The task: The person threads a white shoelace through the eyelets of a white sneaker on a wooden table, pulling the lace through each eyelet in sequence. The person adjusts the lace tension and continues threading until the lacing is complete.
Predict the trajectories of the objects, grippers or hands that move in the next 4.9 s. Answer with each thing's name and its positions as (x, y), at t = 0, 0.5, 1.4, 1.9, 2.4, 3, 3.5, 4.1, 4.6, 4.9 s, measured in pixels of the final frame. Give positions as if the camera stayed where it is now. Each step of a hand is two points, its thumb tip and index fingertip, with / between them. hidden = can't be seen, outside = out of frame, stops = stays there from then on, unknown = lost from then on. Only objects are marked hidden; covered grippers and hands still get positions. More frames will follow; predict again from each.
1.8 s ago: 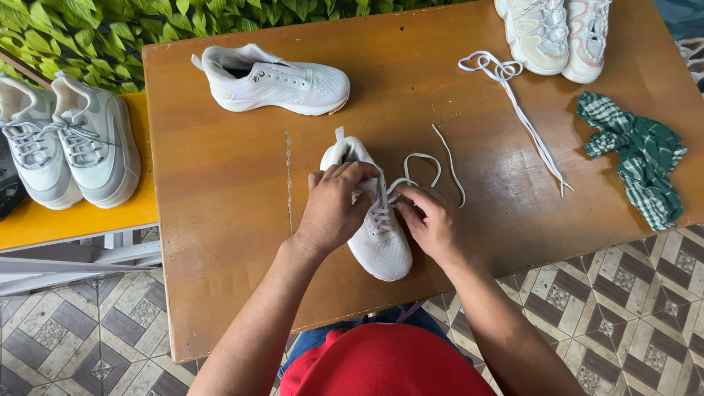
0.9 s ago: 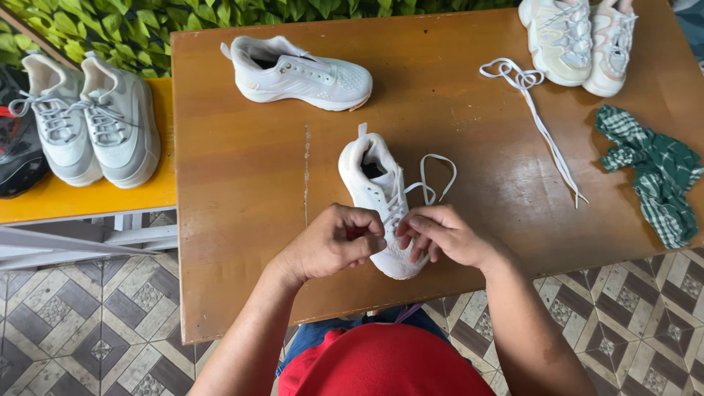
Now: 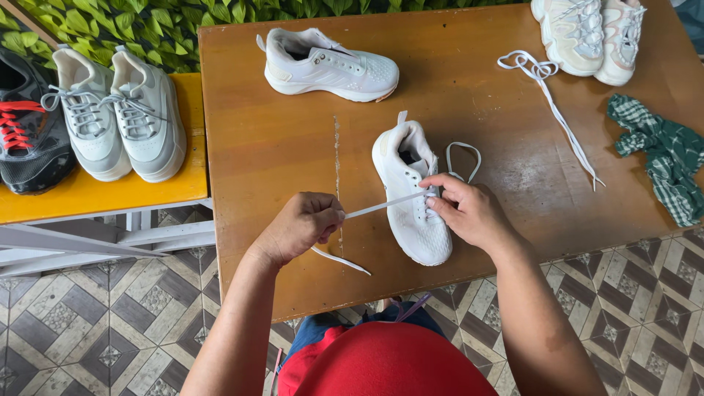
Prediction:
white knit sneaker: (411, 198) (415, 206) (413, 198) (414, 194) (415, 198) (416, 197) (418, 183) (419, 199) (414, 191) (414, 191)
white shoelace: (418, 196) (420, 211) (428, 204) (424, 205) (433, 207) (430, 214) (445, 197) (432, 200) (420, 193) (418, 194)
left hand: (341, 215)/(338, 228) (416, 221)/(413, 200) (420, 210)/(418, 212) (413, 215)/(410, 217) (400, 227)/(401, 232) (427, 230)/(421, 227) (443, 219)/(433, 218) (425, 192)/(426, 186) (409, 179)/(411, 176) (408, 180)/(414, 168)
right hand: (429, 202)/(423, 186) (421, 210)/(420, 213) (445, 205)/(442, 209) (438, 210)/(428, 197) (485, 210)/(487, 210) (431, 231)/(435, 228) (451, 219)/(452, 210) (437, 204)/(438, 202) (427, 187)/(429, 183) (420, 193)/(428, 184)

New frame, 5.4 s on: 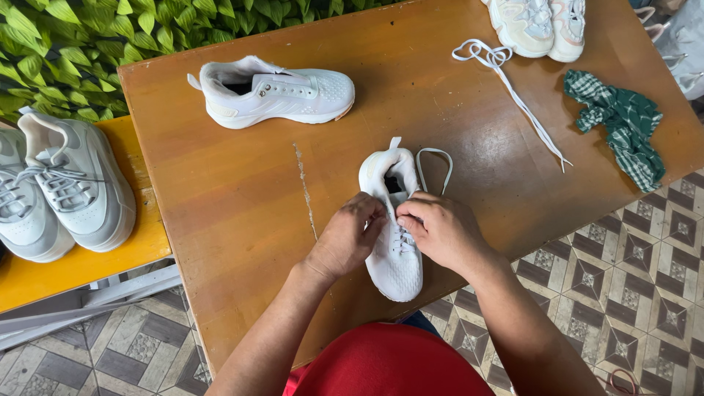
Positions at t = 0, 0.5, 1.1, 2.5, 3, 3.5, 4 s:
white shoelace: (399, 229) (401, 227) (385, 223) (398, 231) stops
left hand: (384, 222)/(380, 216) (386, 223)/(383, 219) (323, 207)/(322, 204) (382, 231)/(379, 223) (321, 199)/(315, 190) (369, 220)/(366, 220) (347, 214)/(349, 214)
right hand: (398, 219)/(401, 215) (410, 223)/(402, 219) (411, 229)/(398, 210) (410, 234)/(401, 214) (410, 233)/(400, 215) (405, 238)/(395, 202) (413, 237)/(402, 191)

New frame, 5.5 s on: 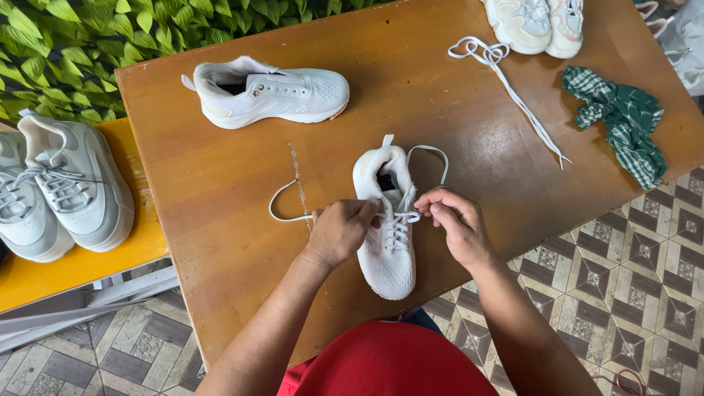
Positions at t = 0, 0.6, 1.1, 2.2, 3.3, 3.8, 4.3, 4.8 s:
white shoelace: (399, 221) (399, 224) (400, 218) (394, 222) (427, 228) (405, 213) (418, 216) (403, 218)
left hand: (373, 206)/(375, 226) (385, 216)/(382, 220) (374, 216)/(376, 213) (369, 244)/(364, 241) (400, 252)/(402, 241) (352, 226)/(344, 222) (418, 227)/(413, 219) (393, 231)/(390, 217)
right hand: (434, 202)/(419, 208) (408, 222)/(413, 225) (411, 215)/(414, 216) (397, 225)/(393, 198) (525, 173)/(495, 170) (524, 163)/(494, 155) (429, 205)/(409, 194) (413, 210)/(411, 208)

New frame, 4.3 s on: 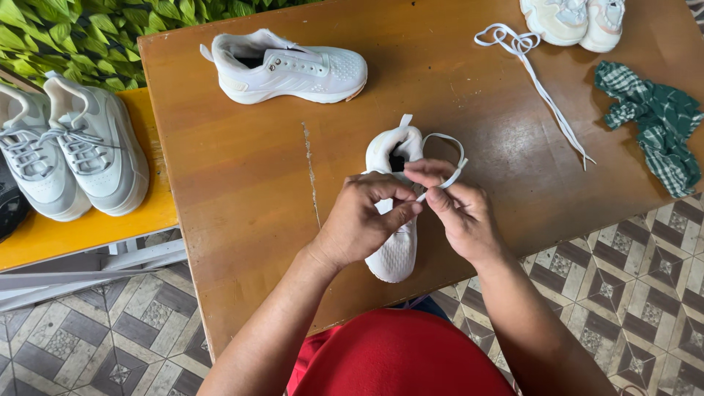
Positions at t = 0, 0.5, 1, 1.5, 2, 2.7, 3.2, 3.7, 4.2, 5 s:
white shoelace: (420, 199) (406, 202) (413, 193) (420, 199) (425, 199) (425, 196) (418, 197) (418, 188) stops
left hand: (419, 210)/(415, 203) (394, 213)/(392, 200) (409, 198)/(408, 191) (416, 189)/(416, 185) (422, 192)/(425, 186) (415, 191)/(419, 186) (416, 193)/(417, 189) (411, 191)/(408, 190) stops
right hand: (433, 188)/(413, 177) (417, 195)/(415, 193) (422, 189)/(418, 188) (430, 191)/(432, 185) (434, 190)/(435, 185) (435, 186)/(433, 180) (427, 194)/(430, 186) (485, 154)/(482, 150) (476, 156)/(482, 155) (479, 156)/(484, 157)

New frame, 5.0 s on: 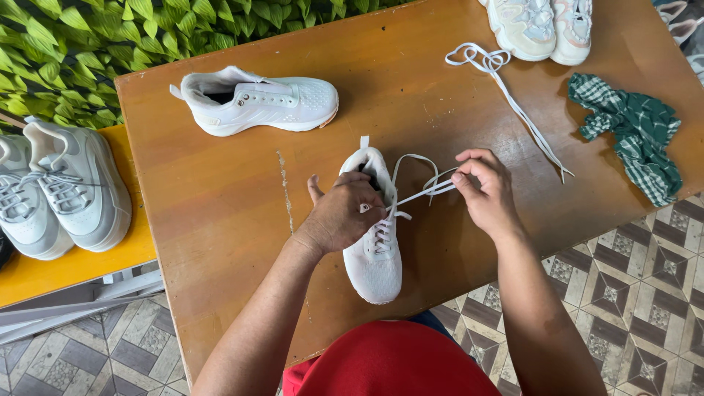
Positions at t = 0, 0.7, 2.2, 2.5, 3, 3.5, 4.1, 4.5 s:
white knit sneaker: (372, 229) (371, 231) (374, 225) (372, 224) (372, 223) (372, 225) (387, 226) (379, 224)
white shoelace: (394, 208) (389, 221) (388, 214) (386, 213) (386, 210) (394, 209) (451, 211) (462, 188)
left hand: (382, 217)/(381, 217) (374, 217)/(379, 210) (380, 211)/(380, 206) (378, 214)/(376, 211) (369, 207)/(374, 206) (373, 204)/(382, 194) (443, 218)/(440, 218) (462, 201)/(456, 199)
right hand: (452, 173)/(458, 174) (405, 203)/(410, 201) (395, 195)/(392, 201) (394, 198)/(396, 200) (399, 189)/(404, 179) (416, 219)/(423, 213) (504, 202)/(504, 195) (475, 203)/(450, 184)

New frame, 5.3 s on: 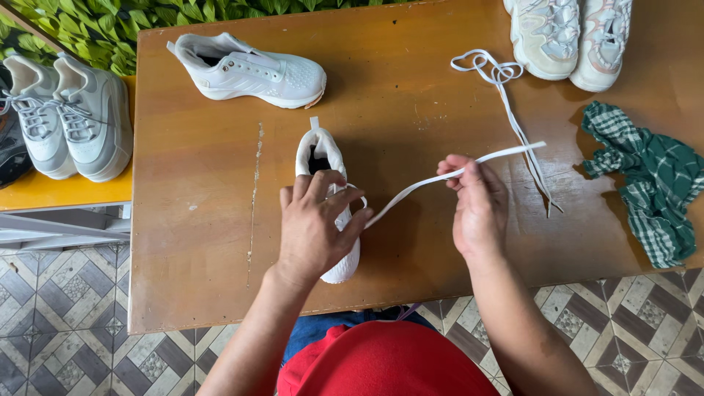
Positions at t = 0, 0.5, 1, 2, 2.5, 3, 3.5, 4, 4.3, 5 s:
white knit sneaker: (327, 205) (321, 201) (321, 201) (311, 201) (317, 203) (319, 205) (319, 205) (312, 204) (318, 206) (313, 204)
white shoelace: (396, 198) (402, 214) (347, 204) (321, 197) (325, 203) (324, 201) (326, 204) (323, 203) (329, 203) (326, 197)
left hand: (365, 214)/(360, 202) (404, 224)/(400, 217) (350, 233)/(348, 236) (306, 191)/(312, 187) (309, 197)/(315, 191) (311, 198)/(307, 180) (305, 200)/(305, 194) (293, 201)/(290, 194) (310, 203)/(310, 199) (240, 192)/(237, 185)
right hand: (472, 164)/(452, 160) (441, 184)/(424, 179) (353, 232)/(356, 229) (327, 187)/(330, 183) (325, 191)/(327, 187) (319, 191)/(324, 188) (324, 202)/(337, 196) (324, 194)/(335, 192) (328, 193)/(338, 190) (339, 180)/(331, 172)

